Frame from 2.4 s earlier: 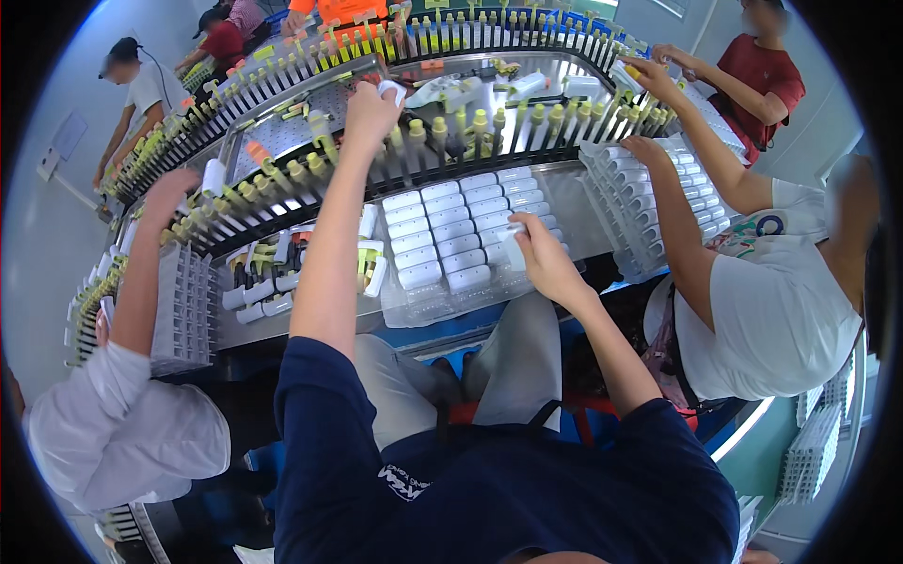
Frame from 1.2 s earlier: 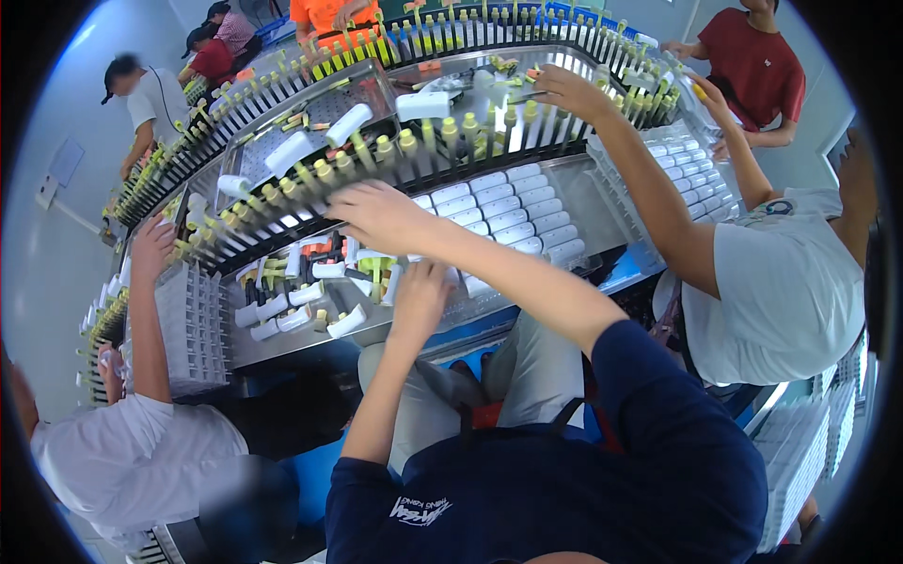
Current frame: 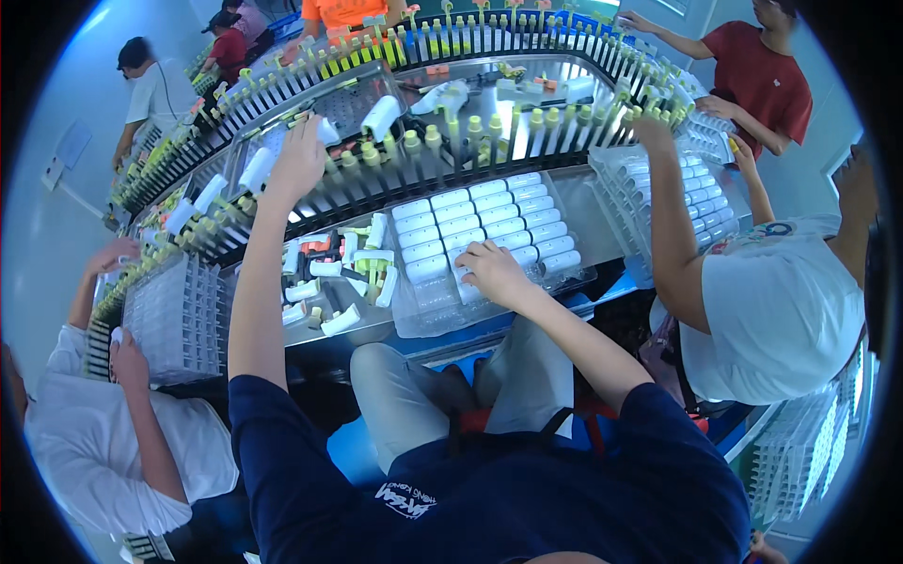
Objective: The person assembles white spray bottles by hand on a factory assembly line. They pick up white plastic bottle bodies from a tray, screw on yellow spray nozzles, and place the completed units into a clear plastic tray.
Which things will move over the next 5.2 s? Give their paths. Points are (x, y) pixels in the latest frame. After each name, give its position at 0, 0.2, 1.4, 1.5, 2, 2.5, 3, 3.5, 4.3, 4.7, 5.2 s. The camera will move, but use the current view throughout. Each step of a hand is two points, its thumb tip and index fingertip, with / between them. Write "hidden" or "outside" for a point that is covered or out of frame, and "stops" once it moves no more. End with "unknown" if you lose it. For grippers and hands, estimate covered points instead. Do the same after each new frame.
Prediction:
white plastic bottle body: (323, 133) (311, 140) (178, 216) (178, 216) hidden hidden hidden hidden hidden hidden hidden
white plastic bottle body: (477, 288) (481, 287) (370, 121) (370, 121) (370, 121) hidden hidden hidden hidden hidden hidden
white plastic bottle body: (468, 272) (468, 272) (469, 259) (432, 203) (484, 147) (485, 83) (443, 99) (351, 132) (295, 148) (295, 148) hidden
white plastic bottle body: (560, 261) (560, 261) hidden hidden (560, 262) (564, 249) (576, 257) (549, 284) (548, 356) stops
white plastic bottle body: (521, 257) (521, 257) (521, 257) (521, 257) (521, 257) (521, 257) (521, 257) (521, 257) (522, 258) (525, 252) (512, 240)
left hand: (329, 139)/(329, 115) (327, 161)/(312, 128) (470, 270)/(466, 251) (433, 218)/(425, 191) (494, 154)/(476, 130) (497, 74)/(477, 78) (453, 100)/(430, 103) (371, 129)/(357, 109) (534, 262)/(532, 248) (531, 257)/(529, 242) (507, 232)/(508, 220)
right hand: (470, 280)/(466, 267) (470, 280)/(468, 267) (468, 204)/(457, 182) (540, 236)/(534, 217) (553, 274)/(552, 258) (559, 258)/(562, 245) (576, 231)/(565, 232) (545, 260)/(540, 260) (552, 332)/(533, 346) stops

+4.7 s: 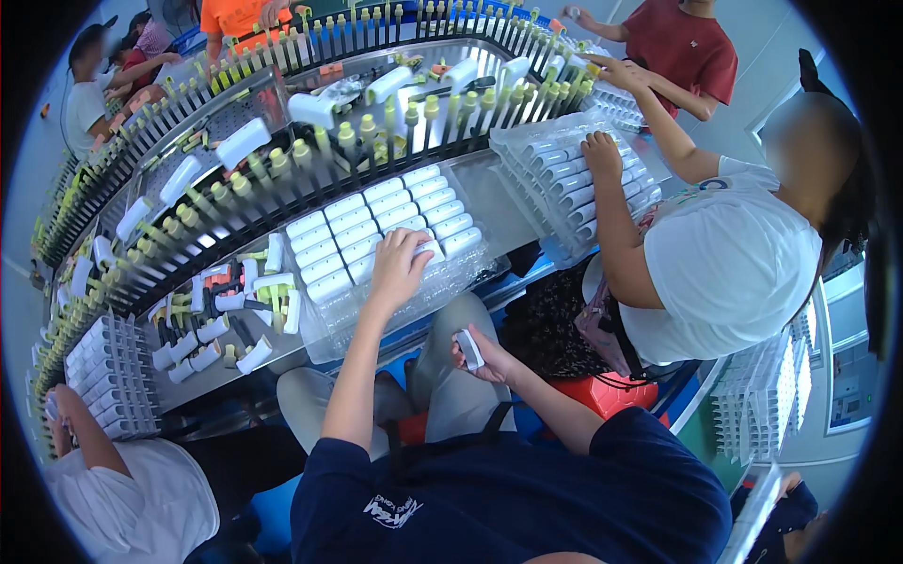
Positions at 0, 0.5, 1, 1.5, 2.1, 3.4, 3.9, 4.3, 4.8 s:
white plastic bottle body: (422, 254) (405, 243) (403, 245) (403, 246) (405, 247) (406, 247) (388, 201) (354, 81) (300, 110)
left hand: (431, 256)/(427, 240) (401, 234)/(400, 220) (409, 238)/(406, 229) (409, 237)/(405, 228) (412, 237)/(406, 229) (412, 238)/(406, 229) (398, 196)/(386, 194) (366, 67)/(347, 84) (317, 108)/(293, 110)

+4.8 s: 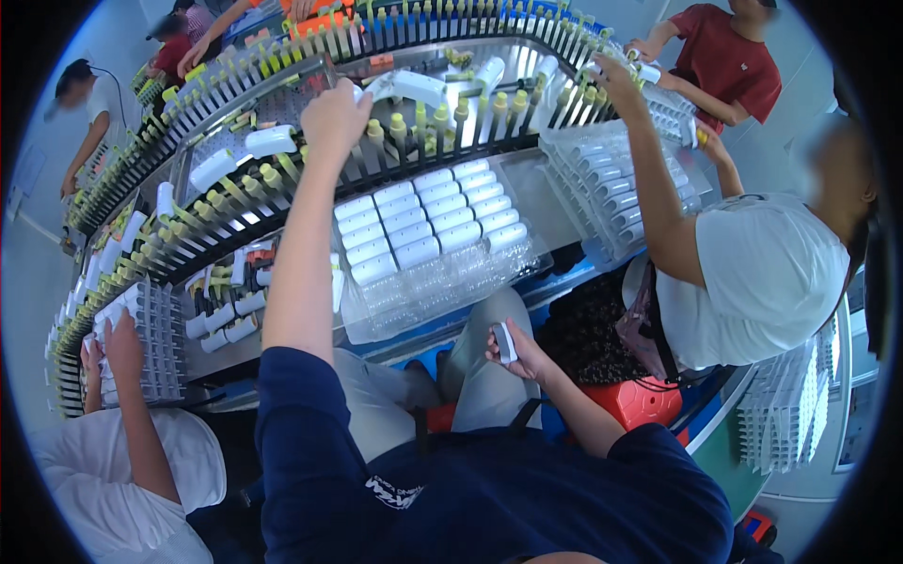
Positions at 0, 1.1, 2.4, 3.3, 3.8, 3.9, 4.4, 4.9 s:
white plastic bottle body: (504, 343) (503, 341) (503, 342) (502, 343) (527, 96) (487, 70) (363, 95) hidden
white plastic bottle body: (353, 96) (245, 152) hidden hidden hidden hidden hidden hidden
white plastic bottle body: (508, 235) (513, 201) (340, 110) (204, 172) hidden hidden hidden hidden
white plastic bottle body: (416, 254) (416, 254) (416, 254) (420, 246) (412, 229) (413, 232) (406, 228) (411, 201)
left hand: (371, 95)/(346, 96) (507, 215)/(501, 197) (352, 119)/(341, 92) (420, 253)/(413, 239) (413, 233)/(405, 224) (418, 229)/(409, 223) (417, 225)/(408, 217) (426, 205)/(412, 191)
right hand: (508, 316)/(489, 330) (508, 314)/(488, 329) (507, 315)/(488, 330) (505, 315)/(488, 332) (514, 102)/(513, 83) (482, 75)/(479, 57) (378, 119)/(371, 81) (463, 231)/(456, 219)

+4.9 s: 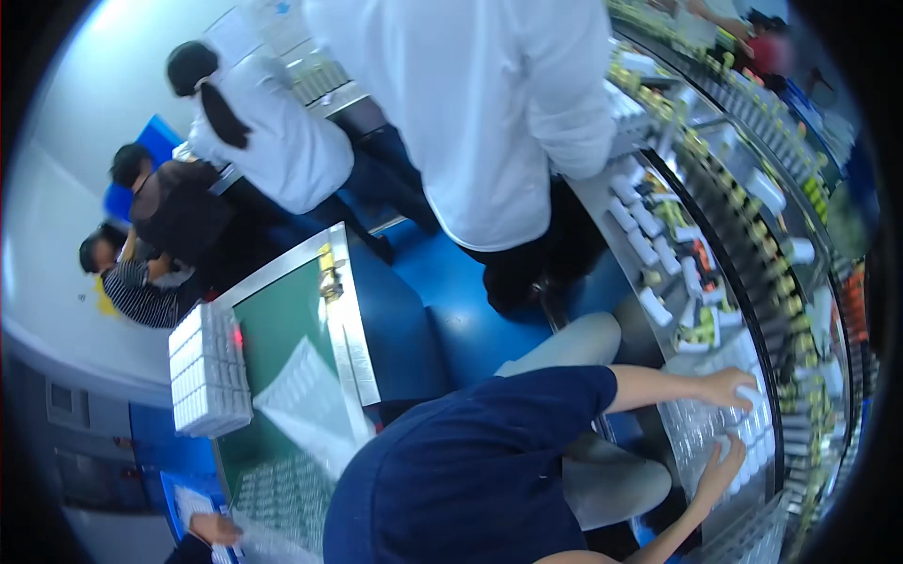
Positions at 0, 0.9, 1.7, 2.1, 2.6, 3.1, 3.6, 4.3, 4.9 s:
white plastic bottle body: (727, 444) (734, 435) (846, 418) (836, 357) (824, 316) (824, 316) hidden hidden hidden
left hand: (746, 413)/(754, 395) (741, 393)/(744, 384) stops
right hand: (719, 447)/(728, 438) (715, 432)/(725, 424) (841, 424)/(852, 409) (832, 364)/(844, 343) (803, 331)/(830, 313) (727, 457)/(745, 464) (729, 457)/(741, 472) stops

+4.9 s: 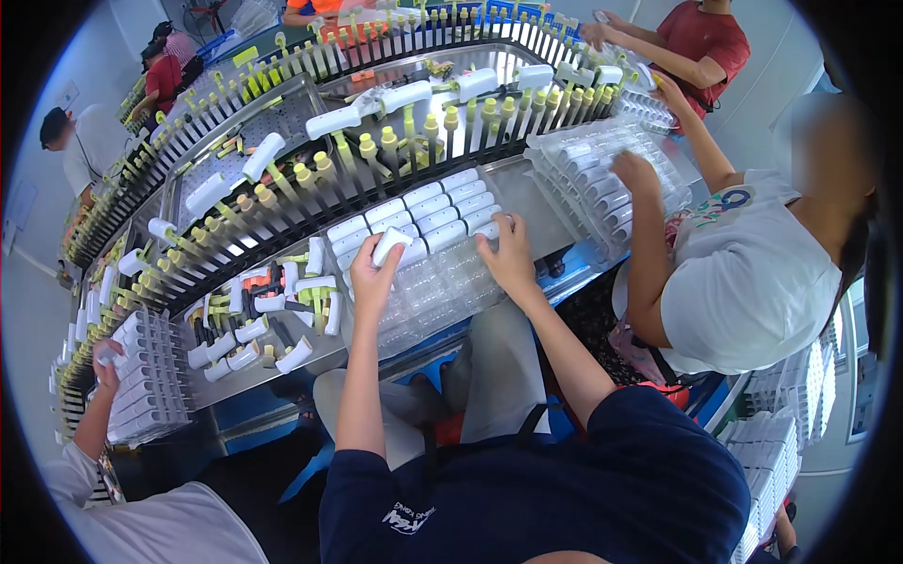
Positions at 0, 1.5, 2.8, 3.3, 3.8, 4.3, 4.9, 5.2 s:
white plastic bottle body: (389, 247) (396, 94) (200, 201) hidden hidden hidden hidden hidden
white plastic bottle body: (364, 284) (364, 284) (373, 275) (370, 275) (367, 277) (394, 236) stops
left hand: (400, 246)/(392, 238) (396, 103)/(389, 82) (383, 284)/(375, 271) (377, 290)/(372, 277) (371, 293)/(365, 277) (390, 245)/(387, 222) (402, 236)/(394, 233) (398, 233)/(392, 229)
right hand: (479, 238)/(496, 216) (474, 237)/(488, 227) (490, 228)/(504, 220) (493, 225)/(505, 218) (491, 228)/(504, 220) (488, 230)/(503, 221) (484, 233)/(499, 224) (480, 235)/(495, 229)

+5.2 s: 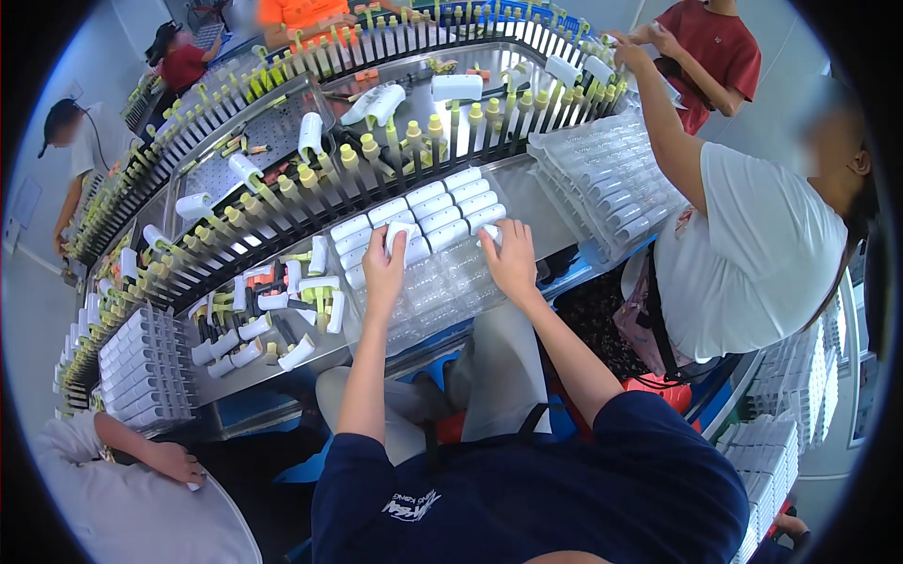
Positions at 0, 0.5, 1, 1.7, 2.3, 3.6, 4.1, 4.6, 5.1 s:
white plastic bottle body: (491, 234) (488, 236) (485, 235) (537, 188) hidden hidden hidden hidden hidden
white plastic bottle body: (398, 238) (404, 188) (378, 95) (267, 152) (192, 351) hidden hidden hidden hidden
left hand: (401, 232)/(394, 228) (414, 193)/(398, 177) (384, 101)/(367, 89) (281, 170)/(259, 137) unknown
right hand: (482, 235)/(497, 228) (480, 234)/(495, 228) (477, 233)/(489, 227) (513, 188)/(511, 192) (677, 505)/(684, 493) (562, 145)/(560, 139) (560, 148)/(559, 143) (592, 193)/(590, 188) (589, 187)/(582, 183)

